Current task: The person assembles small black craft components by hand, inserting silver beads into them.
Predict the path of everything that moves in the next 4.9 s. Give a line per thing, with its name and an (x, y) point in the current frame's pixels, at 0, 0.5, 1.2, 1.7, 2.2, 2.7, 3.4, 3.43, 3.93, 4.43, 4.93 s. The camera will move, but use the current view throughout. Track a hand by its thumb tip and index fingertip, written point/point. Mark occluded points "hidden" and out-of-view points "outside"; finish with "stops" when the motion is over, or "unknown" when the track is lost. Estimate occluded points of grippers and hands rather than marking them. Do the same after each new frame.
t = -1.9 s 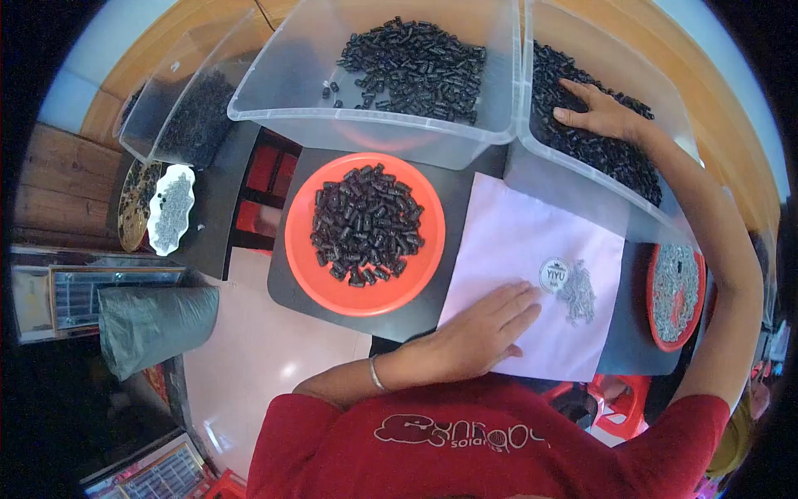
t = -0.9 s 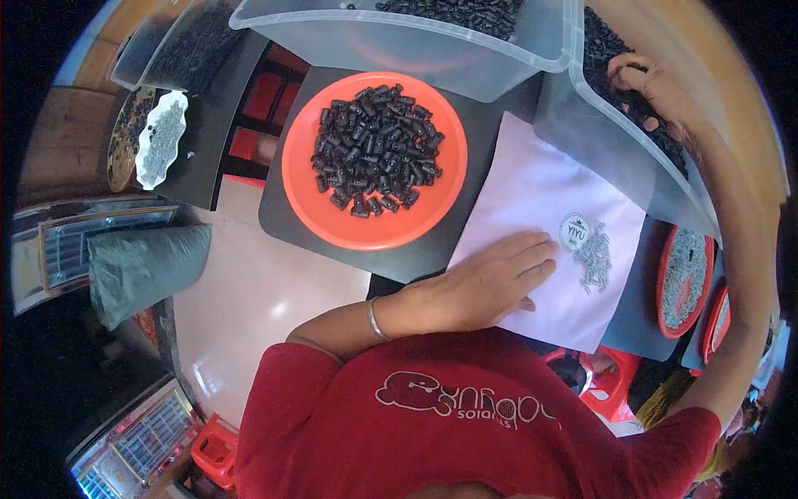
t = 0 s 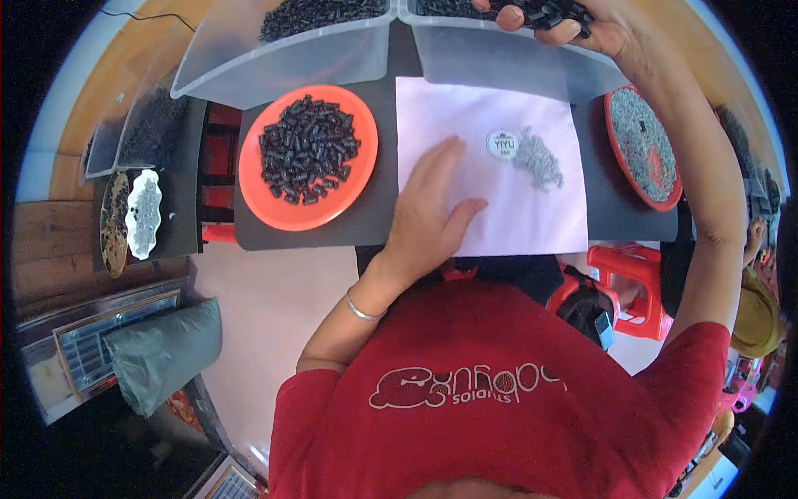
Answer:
orange plastic plate: (308, 157) (308, 157) (308, 157) (308, 157) (308, 157) (312, 153) (253, 187) (243, 186) (181, 53) (180, 26) (197, 18)
heap of assembled black components: (308, 148) (308, 148) (308, 148) (308, 148) (308, 148) (314, 146) (254, 173) (244, 171) (193, 30) (320, 8) (320, 8)
handful of small black components: (545, 12) (488, 111) (456, 126) (455, 130) (454, 138) (470, 128) stops
left hand: (478, 207)/(467, 151) (483, 190)/(438, 130) (483, 195)/(431, 126) (485, 189)/(447, 127) (445, 184)/(445, 158) (264, 193)/(247, 194) (196, 228)/(195, 208) (184, 224)/(185, 204) (117, 77)/(124, 80) (132, 22)/(131, 18) (134, 33)/(123, 17)
right hand: outside (461, 111)/(458, 107) (450, 159)/(438, 126) (449, 172)/(441, 121) (459, 126)/(457, 111) (454, 145)/(463, 129) (456, 180)/(466, 169) (457, 182)/(466, 171) (463, 200)/(468, 182) stops

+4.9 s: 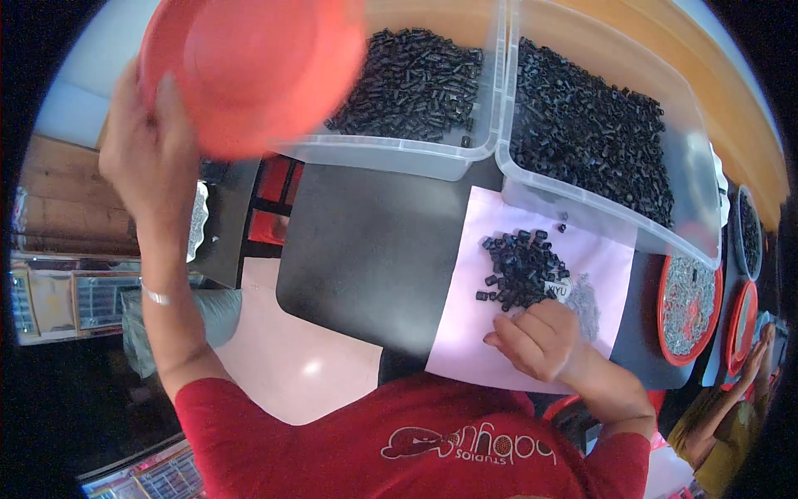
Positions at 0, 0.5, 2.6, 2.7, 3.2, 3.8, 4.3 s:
orange plastic plate: (253, 65) (350, 251) (382, 252) stops
left hand: (171, 82)/(157, 54) (279, 269)/(281, 248) (452, 328)/(457, 325) (452, 330)/(456, 327) (446, 310)/(447, 300) (448, 311)/(448, 304) (476, 322)/(483, 313)
right hand: (497, 334)/(506, 321) (495, 329)/(508, 323) (471, 338)/(490, 284) (469, 338)/(487, 284) (544, 331)/(536, 310) (559, 338)/(564, 327) (576, 355)/(580, 349)

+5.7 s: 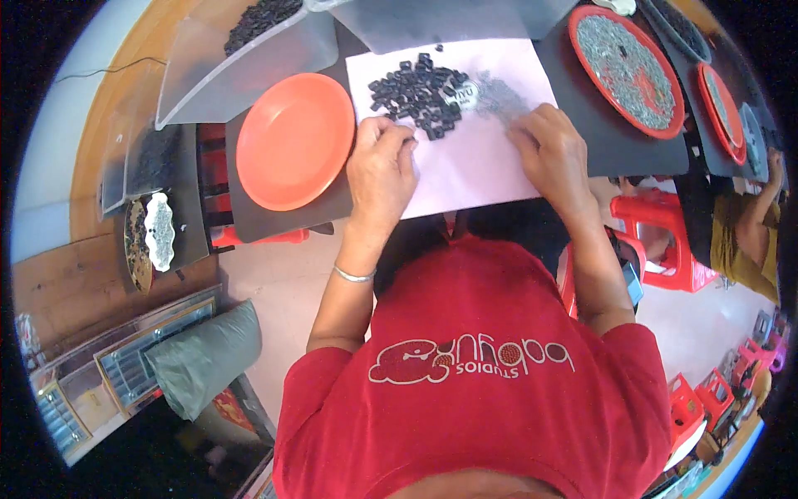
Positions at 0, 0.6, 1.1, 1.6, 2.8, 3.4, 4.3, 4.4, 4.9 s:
small black cylindrical piece: hidden (423, 131) (430, 137) (428, 139) (440, 169) (430, 154) (422, 150) stops
tiny silver insert: hidden (498, 123) (446, 135) (436, 136) hidden hidden hidden hidden hidden
left hand: (410, 146)/(408, 138) (411, 133)/(421, 126) (410, 135)/(427, 131) (410, 135)/(422, 133) (434, 170)/(443, 162) (421, 156)/(429, 148) (408, 153)/(420, 144) stops
right hand: (521, 134)/(522, 130) (508, 131)/(513, 127) (454, 133)/(459, 133) (443, 133)/(447, 135) (488, 74)/(484, 66) (474, 92)/(466, 87) (392, 95)/(392, 96) (392, 97)/(393, 95) (420, 118)/(407, 108)

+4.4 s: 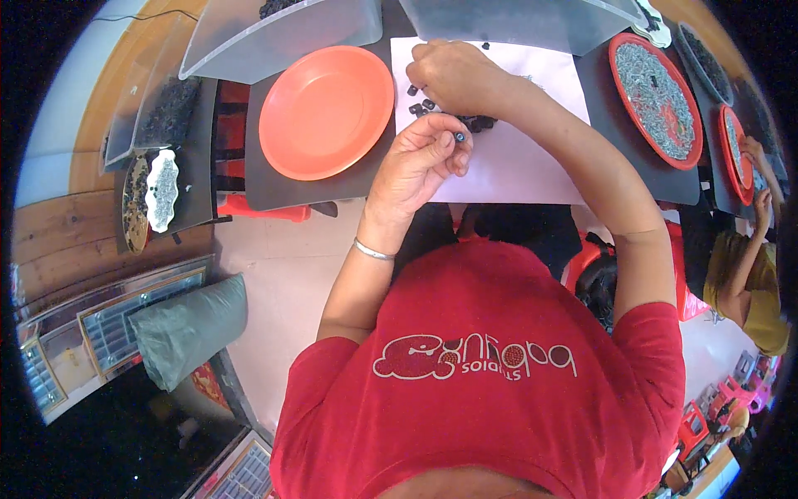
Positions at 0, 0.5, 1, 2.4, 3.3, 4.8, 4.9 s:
small black cap piece: hidden (449, 101) (464, 123) hidden (490, 185) hidden hidden
right hand: (429, 82)/(429, 80) (461, 105)/(448, 94) (469, 123)/(460, 118) (479, 128)/(473, 120) (471, 128)/(469, 115) (473, 129)/(472, 133) (473, 131)/(472, 135)

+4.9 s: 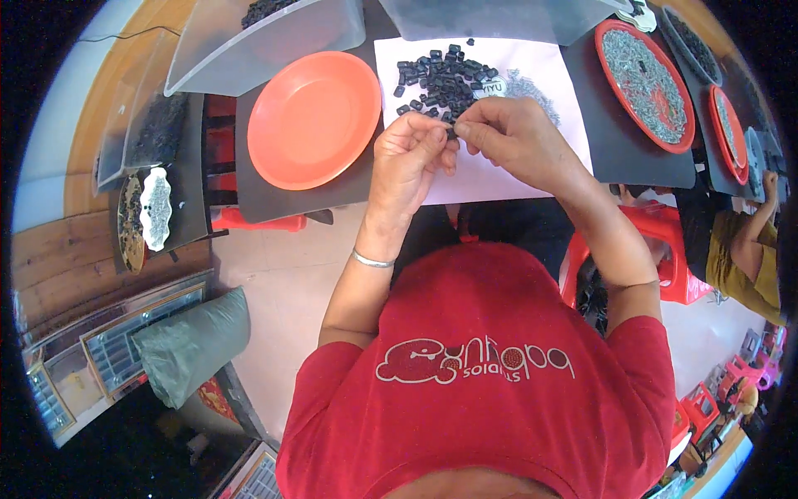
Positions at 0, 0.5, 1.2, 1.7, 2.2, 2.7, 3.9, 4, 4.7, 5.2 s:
small black cylindrical piece: (451, 131) (453, 131) (433, 118) hidden hidden hidden hidden (428, 138) (472, 138) (467, 134)
left hand: (437, 132)/(440, 130) (445, 132)/(447, 133) (428, 122)/(428, 121) (382, 62)/(392, 64) (378, 27)/(395, 39) (384, 22)/(391, 30) (400, 130)/(404, 130) (414, 136)/(419, 135) (461, 134)/(466, 129) (451, 129)/(458, 126)
right hand: (463, 129)/(463, 134) (465, 130)/(467, 134) (504, 90)/(502, 80) (536, 66)/(533, 58) (520, 60)/(517, 47) (521, 53)/(518, 41) (487, 146)/(479, 139) (482, 136)/(475, 124) (488, 141)/(479, 128) (483, 134)/(476, 125)

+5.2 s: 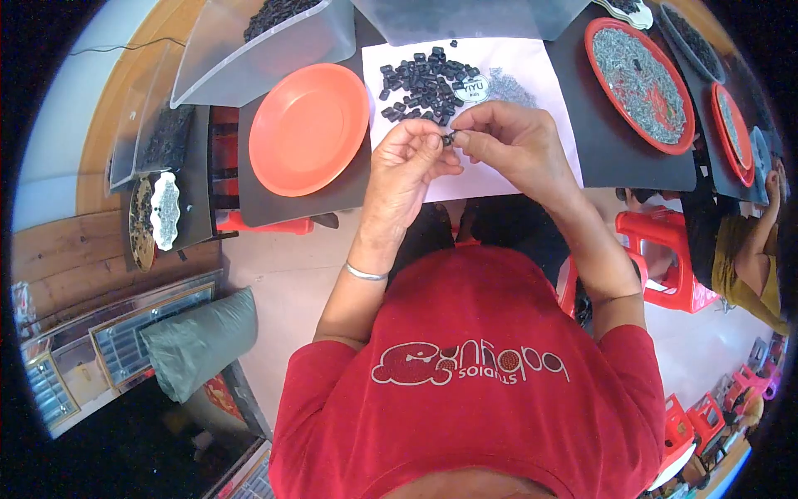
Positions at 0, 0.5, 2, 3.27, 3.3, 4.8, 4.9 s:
small black cylindrical piece: (446, 140) (450, 140) (449, 137) (443, 140) (443, 140) (304, 139) (304, 139)
small black cap piece: (453, 136) (453, 139) (452, 137) (444, 140) (444, 140) (308, 140) (308, 140)
left hand: (431, 136)/(439, 132) (441, 137)/(443, 135) (442, 135)/(442, 131) (433, 134)/(434, 131) (433, 135)/(434, 131) (373, 143)/(371, 135) (392, 126)/(394, 115)
right hand: (461, 139)/(455, 130) (463, 140)/(462, 138) (451, 148)/(457, 135) (445, 148)/(449, 137) (444, 148)/(449, 137) (539, 127)/(542, 131) (533, 127)/(537, 130)

